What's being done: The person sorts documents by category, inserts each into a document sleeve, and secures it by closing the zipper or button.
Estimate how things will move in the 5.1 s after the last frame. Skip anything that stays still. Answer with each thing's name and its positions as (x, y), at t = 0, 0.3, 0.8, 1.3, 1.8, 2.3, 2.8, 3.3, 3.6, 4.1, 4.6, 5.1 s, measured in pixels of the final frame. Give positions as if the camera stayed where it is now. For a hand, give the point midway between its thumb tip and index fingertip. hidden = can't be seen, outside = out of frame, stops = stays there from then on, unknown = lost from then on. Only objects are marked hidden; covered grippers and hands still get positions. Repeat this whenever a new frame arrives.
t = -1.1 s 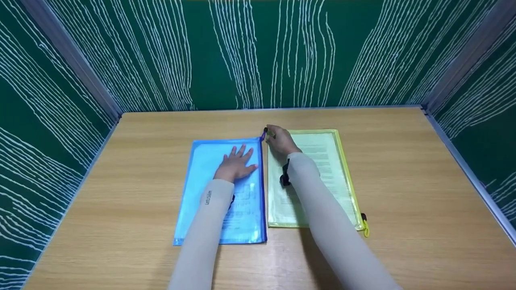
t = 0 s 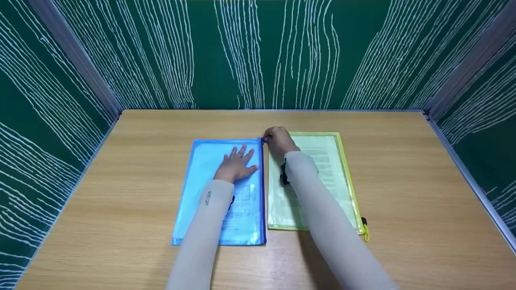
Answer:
right hand: (275, 137) (276, 138) (285, 144) (286, 149) (287, 151) (287, 152) (285, 156) (288, 157) (288, 158) (288, 160) stops

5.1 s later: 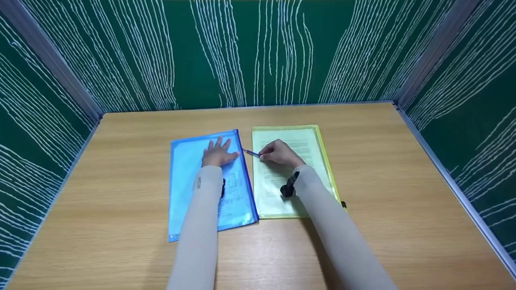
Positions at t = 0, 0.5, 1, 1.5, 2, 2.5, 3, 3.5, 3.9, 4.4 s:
right hand: (270, 156) (272, 159) (274, 163) (277, 167) (279, 172) (284, 177) (290, 182) (298, 185) (302, 187) (306, 190)

